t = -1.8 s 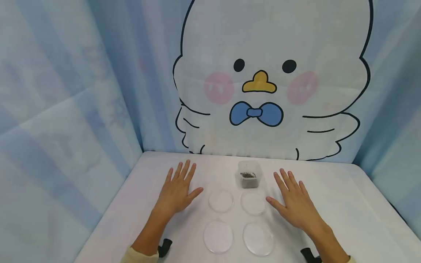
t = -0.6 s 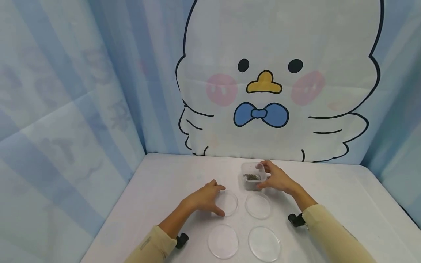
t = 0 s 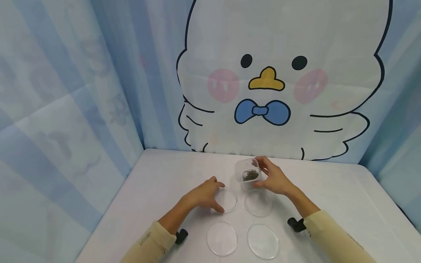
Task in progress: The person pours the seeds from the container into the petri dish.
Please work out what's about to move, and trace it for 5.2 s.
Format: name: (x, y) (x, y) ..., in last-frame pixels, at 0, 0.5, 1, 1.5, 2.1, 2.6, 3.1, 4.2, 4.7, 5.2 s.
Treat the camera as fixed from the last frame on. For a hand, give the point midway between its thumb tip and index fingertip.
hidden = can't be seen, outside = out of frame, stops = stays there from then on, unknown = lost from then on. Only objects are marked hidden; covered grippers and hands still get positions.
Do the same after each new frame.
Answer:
clear square plastic seed container: (249, 173) (243, 176) (238, 180) (236, 183) (234, 183) (233, 182) (233, 180) stops
right hand: (254, 172) (247, 175) (242, 179) (239, 182) (236, 182) stops

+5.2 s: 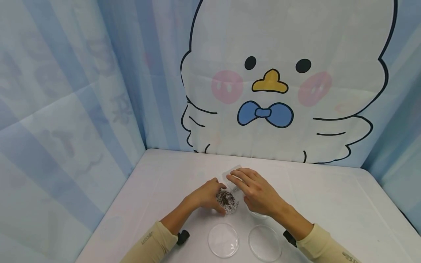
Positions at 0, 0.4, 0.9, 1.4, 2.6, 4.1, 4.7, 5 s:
clear square plastic seed container: (234, 180) (234, 180) (232, 181) (233, 181) (245, 173) (250, 174) stops
right hand: (237, 183) (236, 184) (234, 184) (235, 185) (249, 172) (259, 172) (241, 199) (231, 224)

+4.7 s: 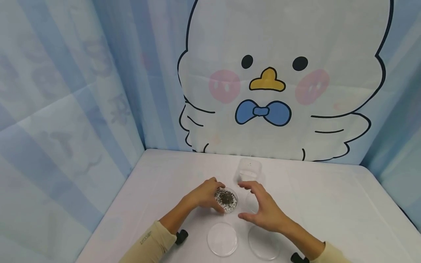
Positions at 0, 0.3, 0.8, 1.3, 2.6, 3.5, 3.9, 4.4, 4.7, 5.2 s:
clear round petri dish lid: (222, 239) (222, 239) (222, 239) (222, 239) (255, 209) (252, 191) (242, 191) (227, 196) (224, 198) (223, 199)
left hand: (226, 199) (226, 199) (226, 199) (226, 198) (226, 198) (226, 198) (225, 198) (217, 195) (211, 194) (209, 194)
right hand: (239, 198) (229, 223) (225, 238) (225, 237) (255, 200) (251, 187) (240, 188) (225, 193) (219, 195) (217, 198)

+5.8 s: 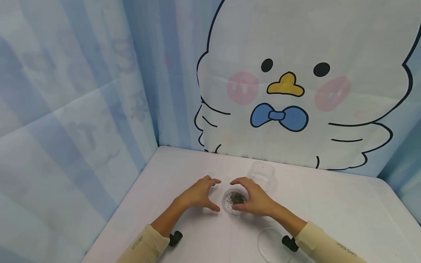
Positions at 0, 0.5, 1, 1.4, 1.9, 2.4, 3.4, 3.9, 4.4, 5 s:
clear square plastic seed container: (261, 176) (261, 176) (261, 176) (269, 175) (288, 179) (300, 185) (300, 190) (295, 193) (293, 194) (291, 193)
left hand: (222, 195) (238, 195) (264, 203) (269, 205) stops
right hand: (232, 194) (253, 175) (266, 172) (271, 173) (290, 176) (302, 181) (300, 189) (295, 193) (291, 194) (288, 194)

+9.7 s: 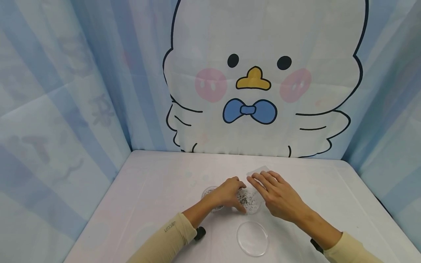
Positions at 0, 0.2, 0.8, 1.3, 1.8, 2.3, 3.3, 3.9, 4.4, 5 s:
right hand: (257, 187) (257, 187) (258, 186) (258, 186) (257, 188) (258, 187) (257, 189) (258, 189) (257, 189) (269, 176)

